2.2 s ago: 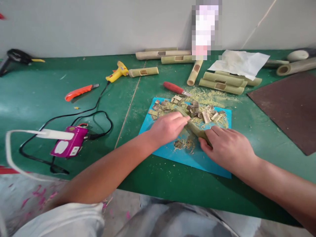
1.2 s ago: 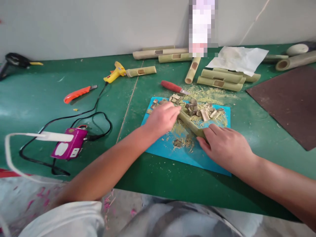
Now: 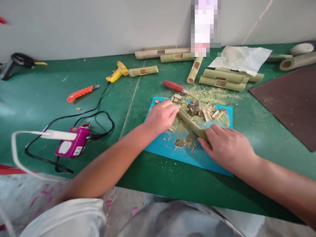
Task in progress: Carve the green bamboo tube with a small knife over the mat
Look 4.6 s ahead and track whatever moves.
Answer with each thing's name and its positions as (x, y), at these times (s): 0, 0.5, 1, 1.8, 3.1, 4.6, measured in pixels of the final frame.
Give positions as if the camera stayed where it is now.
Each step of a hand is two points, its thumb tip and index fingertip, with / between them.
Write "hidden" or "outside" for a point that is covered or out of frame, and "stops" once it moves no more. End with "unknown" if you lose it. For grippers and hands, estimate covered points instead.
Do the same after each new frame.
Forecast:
small knife blade: (179, 109) (183, 113) (188, 118) (191, 121) (191, 123) hidden
left hand: (182, 114)/(184, 112) (182, 117)/(185, 115) (186, 121)/(189, 117) (186, 119)/(188, 117) (186, 120)/(188, 117) (183, 118)/(186, 115)

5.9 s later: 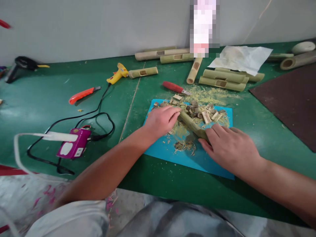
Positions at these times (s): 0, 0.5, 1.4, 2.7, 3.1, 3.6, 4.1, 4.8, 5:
left hand: (178, 113)/(180, 111) (183, 117)/(185, 115) (190, 126)/(193, 122) (180, 117)/(180, 116) (182, 117)/(181, 119) (186, 123)/(188, 118) (178, 115)/(181, 111) (180, 117)/(181, 115) (179, 117)/(181, 116)

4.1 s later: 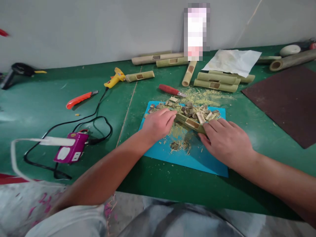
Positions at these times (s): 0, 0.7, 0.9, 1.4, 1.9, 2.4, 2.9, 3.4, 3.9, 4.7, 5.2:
left hand: (174, 116)/(176, 113) (175, 118)/(177, 117) (175, 119)/(177, 117) (175, 119)/(177, 117) (178, 122)/(180, 120) (175, 117)/(176, 117) (178, 122)/(180, 121) (176, 120)/(179, 118) (178, 121)/(180, 119) (175, 118)/(177, 117) (174, 118)/(177, 116)
right hand: (201, 133)/(207, 133) (199, 137)/(202, 137) (199, 138)/(202, 136) (200, 138)/(200, 137) (201, 138)/(202, 137) (198, 138)/(202, 137) (201, 138)/(201, 137) (200, 139)/(201, 136) (200, 138)/(202, 137) (199, 138)/(201, 137) (198, 137)/(203, 139)

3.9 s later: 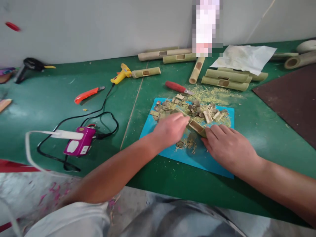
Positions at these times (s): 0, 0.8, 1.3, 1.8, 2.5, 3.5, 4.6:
small knife blade: hidden (178, 110) (179, 110) (179, 109) (177, 106) (190, 120) (184, 114)
left hand: (185, 119)/(186, 117) (181, 116)/(183, 115) (181, 116)/(183, 114) (178, 110)/(180, 109) (175, 108)/(178, 106) (183, 118)/(187, 114) (182, 115)/(186, 112)

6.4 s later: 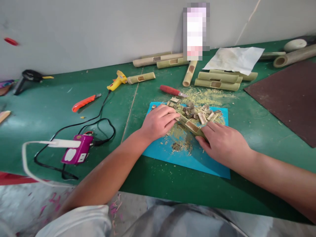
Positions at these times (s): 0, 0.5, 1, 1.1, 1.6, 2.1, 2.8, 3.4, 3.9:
small knife blade: (178, 118) (175, 115) (175, 112) (175, 112) hidden hidden hidden hidden hidden

